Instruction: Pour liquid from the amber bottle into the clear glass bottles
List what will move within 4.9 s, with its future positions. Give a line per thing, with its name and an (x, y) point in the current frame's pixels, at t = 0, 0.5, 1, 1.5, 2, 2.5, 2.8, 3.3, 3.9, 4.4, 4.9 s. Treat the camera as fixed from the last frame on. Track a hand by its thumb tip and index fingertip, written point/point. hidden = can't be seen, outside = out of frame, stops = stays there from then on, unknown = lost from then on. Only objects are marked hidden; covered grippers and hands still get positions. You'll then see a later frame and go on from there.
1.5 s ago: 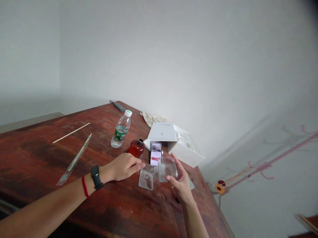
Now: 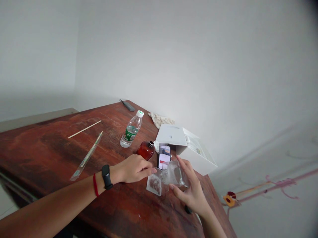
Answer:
clear square glass bottle: (172, 174) (172, 173) (172, 173) (177, 176) (178, 176) (177, 175) (175, 179) (169, 183) stops
right hand: (170, 182)/(176, 157) (169, 181)/(171, 155) (169, 181)/(171, 156) (175, 184)/(180, 164) (178, 183)/(178, 163) (175, 185)/(177, 160) (170, 190)/(172, 170) (165, 196)/(167, 171) (164, 198)/(165, 171) stops

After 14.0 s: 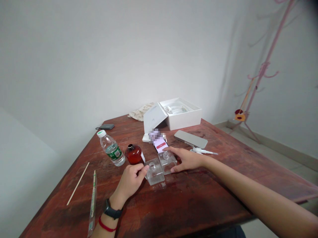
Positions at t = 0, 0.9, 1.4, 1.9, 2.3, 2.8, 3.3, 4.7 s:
left hand: (147, 166)/(139, 179) (147, 166)/(139, 179) (145, 165)/(139, 178) (126, 158)/(126, 158) (132, 156)/(124, 149) (132, 155)/(126, 148) stops

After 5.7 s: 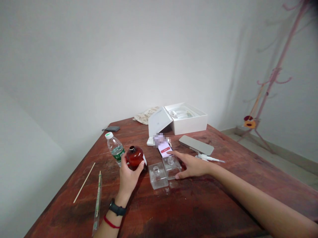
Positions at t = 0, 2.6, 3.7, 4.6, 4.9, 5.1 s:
amber bottle: (135, 159) (181, 159) (180, 160) stops
left hand: (142, 161)/(130, 152) (155, 174)/(157, 167) (155, 176)/(158, 171) (166, 197)/(157, 164) (164, 195)/(157, 163) (164, 194)/(157, 163)
right hand: (177, 180)/(167, 153) (181, 167)/(177, 147) (180, 171)/(179, 150) (178, 172)/(179, 151) stops

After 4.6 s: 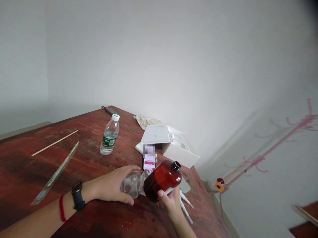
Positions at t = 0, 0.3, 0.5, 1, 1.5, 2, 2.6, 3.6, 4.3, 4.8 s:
clear square glass bottle: (131, 184) (131, 185) (130, 185) (130, 185) (130, 184) (132, 168) (132, 178) (132, 181) stops
amber bottle: (162, 180) (161, 181) (161, 181) (161, 181) (164, 180) (172, 172) (164, 174) (159, 175) stops
left hand: (131, 207)/(140, 170) (130, 204)/(139, 169) (130, 203)/(139, 170) (130, 204)/(139, 171) (128, 201)/(137, 173) (134, 181)/(131, 158) (135, 185)/(140, 161) (137, 187)/(141, 163) (137, 188)/(140, 167) (137, 189)/(140, 167)
right hand: (157, 190)/(165, 171) (157, 191)/(165, 171) (157, 191)/(165, 171) (157, 191)/(164, 172) (162, 191)/(164, 172) (161, 180)/(172, 163) (157, 182)/(170, 162) (161, 178)/(162, 164) (163, 177)/(161, 165) (164, 178)/(161, 166)

